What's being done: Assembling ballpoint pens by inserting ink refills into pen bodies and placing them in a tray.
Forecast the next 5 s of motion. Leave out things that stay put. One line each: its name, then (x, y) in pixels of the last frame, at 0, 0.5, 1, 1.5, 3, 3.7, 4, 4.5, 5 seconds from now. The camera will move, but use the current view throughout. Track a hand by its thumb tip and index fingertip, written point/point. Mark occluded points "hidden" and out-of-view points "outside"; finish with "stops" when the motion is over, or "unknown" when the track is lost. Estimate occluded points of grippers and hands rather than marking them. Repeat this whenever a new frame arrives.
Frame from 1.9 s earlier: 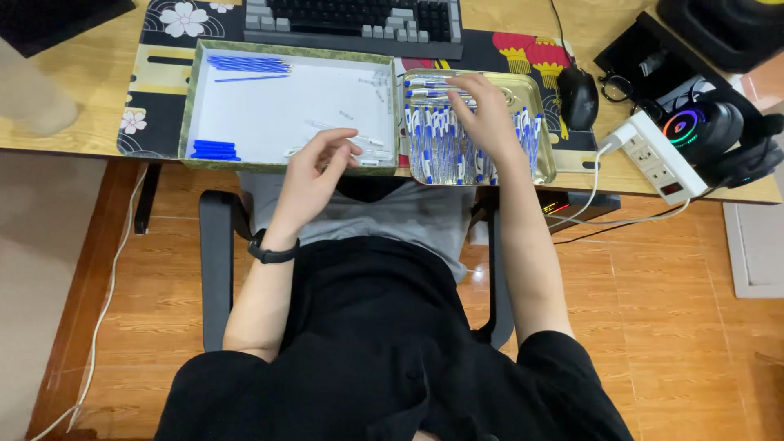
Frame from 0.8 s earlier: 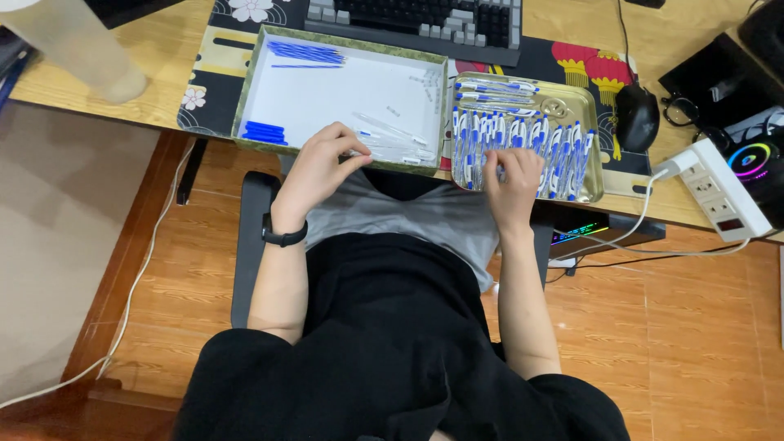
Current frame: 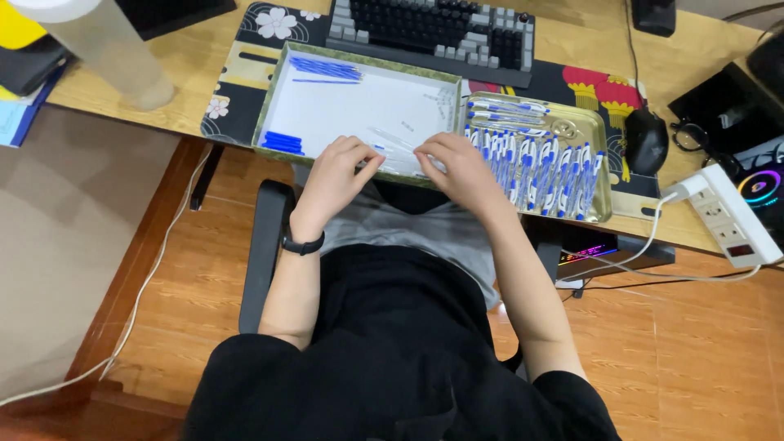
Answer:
clear pen barrel with white clip: (398, 142) (400, 142) (389, 135) (280, 107) (386, 153) (388, 154) (388, 153) (362, 139) (349, 127)
left hand: (380, 160)/(379, 165) (382, 159)/(381, 163) (384, 142)/(383, 126) (283, 110)/(279, 88) (395, 157)/(401, 144) (394, 156)/(400, 145) (395, 156)/(399, 144) (371, 141)/(377, 130) (359, 131)/(359, 119)
right hand: (418, 155)/(417, 157) (423, 151)/(420, 150) (392, 136)/(385, 130) (398, 124)/(404, 129) (428, 132)/(430, 119) (426, 133)/(429, 123) (420, 137)/(422, 127) (414, 104)/(403, 93) (330, 100)/(323, 86)

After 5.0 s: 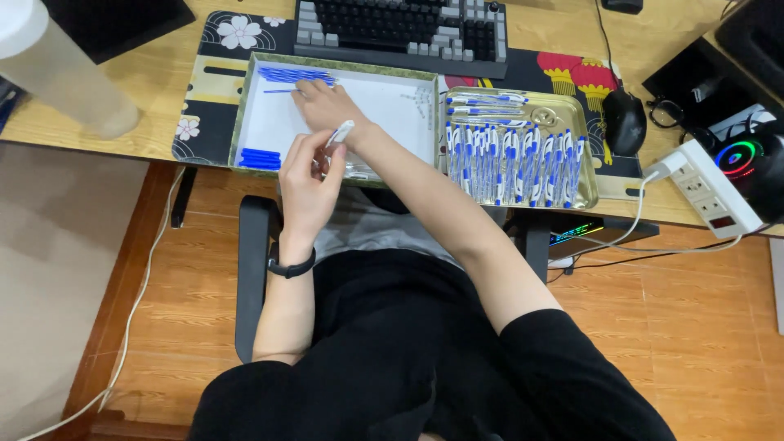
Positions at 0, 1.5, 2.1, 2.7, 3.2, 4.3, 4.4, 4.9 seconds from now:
clear pen barrel with white clip: (330, 145) (405, 202) (418, 208) (422, 207) (422, 211) (341, 171) (330, 166) (361, 219)
thin blue ink refill: (295, 91) (439, 207) (450, 214) (507, 186) (490, 186) hidden hidden hidden
left hand: (341, 148)/(339, 135) (430, 207)/(429, 206) (434, 211)/(442, 213) (432, 209)/(447, 189) (433, 210)/(454, 191) (356, 170)/(361, 154) (343, 163)/(348, 144) (376, 220)/(392, 215)
right hand: (305, 111)/(297, 96) (446, 209)/(438, 201) (463, 210)/(454, 205) (503, 183)/(508, 174) (497, 181)/(516, 165) (432, 154)/(425, 148) (411, 155)/(405, 153) (304, 151)/(304, 147)

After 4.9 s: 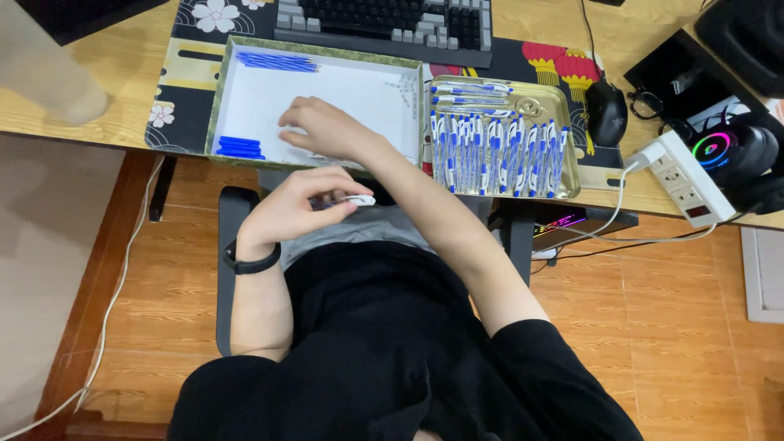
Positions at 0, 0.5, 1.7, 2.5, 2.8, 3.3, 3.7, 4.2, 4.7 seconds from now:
clear pen barrel with white clip: (339, 201) (344, 202) (353, 206) (392, 193) stops
blue pen grip piece: hidden (246, 140) (348, 57) (463, 175) (439, 187) (438, 190) (429, 187) (427, 188) (424, 192)
left hand: (355, 202)/(371, 196) (359, 206)/(376, 197) (374, 211)/(384, 204) (412, 194)/(422, 182) (415, 190)/(420, 183) (416, 192)/(420, 186) (413, 190)/(418, 185) (414, 192)/(418, 185) (416, 195)/(421, 177)
right hand: (282, 134)/(282, 130) (253, 140)/(256, 139) (348, 69)/(338, 62) (450, 178)/(453, 166) (432, 190)/(429, 184) (429, 194)/(424, 187) (434, 189)/(434, 177) (436, 187)/(436, 181) (431, 192)/(430, 187)

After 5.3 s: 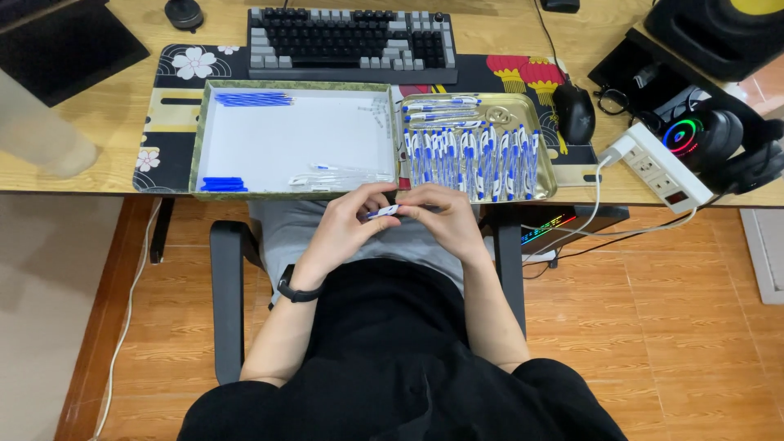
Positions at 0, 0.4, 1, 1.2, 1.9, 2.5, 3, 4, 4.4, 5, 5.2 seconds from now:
clear pen barrel with white clip: (377, 213) (389, 211) (390, 206) (392, 206) (393, 206) (394, 207) (395, 208) (396, 205) (393, 209) (507, 137) (527, 115)
left hand: (399, 220)/(395, 187) (380, 209)/(391, 204) (383, 205)/(390, 196) (383, 205)/(389, 199) (384, 207)/(393, 197) (385, 208)/(394, 199) (389, 216)/(397, 195) (386, 209)/(394, 201) (387, 213)/(397, 201) (398, 212)/(407, 190) (402, 214)/(415, 198)
right hand: (396, 210)/(398, 203) (417, 201)/(393, 206) (425, 188)/(399, 200) (422, 191)/(396, 199) (431, 186)/(399, 201) (429, 186)/(401, 202) (429, 189)/(405, 203) (441, 184)/(401, 201) (423, 199)/(403, 202) (511, 124)/(513, 123) (522, 108)/(523, 106)

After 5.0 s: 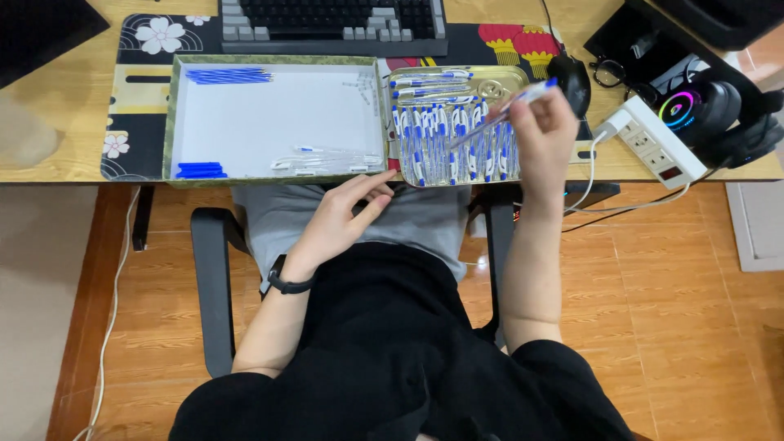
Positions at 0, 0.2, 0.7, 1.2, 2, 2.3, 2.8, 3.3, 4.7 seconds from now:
clear pen barrel with white clip: (502, 115) (523, 90) (536, 117) (552, 119) (527, 142) stops
left hand: (387, 198)/(396, 174) (392, 200)/(405, 182) (394, 202)/(406, 187) (398, 210)/(410, 196) (408, 216)/(419, 219) (383, 432)/(382, 421) outside/(403, 426) outside/(415, 425) (405, 329)/(416, 338)
right hand: (506, 101)/(509, 100) (518, 82)/(518, 80) (529, 101)/(530, 114) (557, 128)/(562, 119) (542, 131)/(544, 148) (551, 127)/(540, 141) (556, 129)/(542, 140) (552, 127)/(535, 140) (319, 146)/(318, 147)

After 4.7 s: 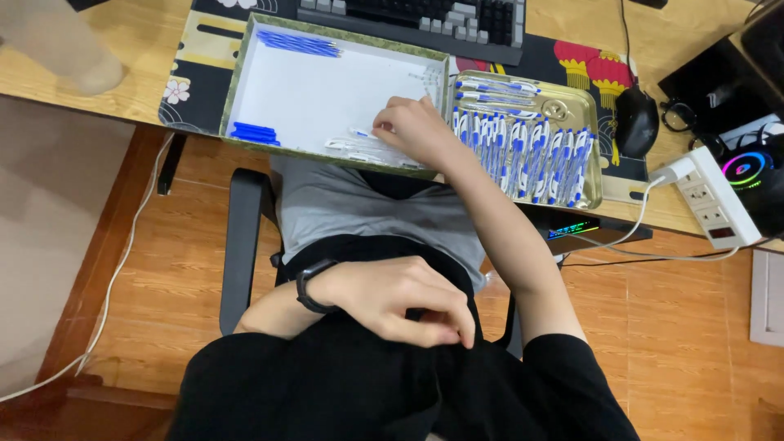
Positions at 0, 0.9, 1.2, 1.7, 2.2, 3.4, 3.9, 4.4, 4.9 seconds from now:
clear pen barrel with white clip: (382, 140) (360, 129) (331, 132) (323, 123) (346, 142) (307, 120) (269, 109) (275, 112) (287, 116)
left hand: (460, 338)/(470, 349) (335, 115)/(331, 87) (309, 109)/(323, 115) (329, 117)/(333, 156) (363, 141)/(368, 127) (328, 121)/(328, 105) (296, 112)/(297, 101) (299, 114)/(300, 101) (308, 117)/(310, 108)
right hand: (378, 130)/(376, 130) (356, 121)/(351, 109) (394, 81)/(390, 91) (427, 81)/(432, 95) (395, 106)/(379, 102) (326, 87)/(324, 80) (319, 48)/(314, 49) stops

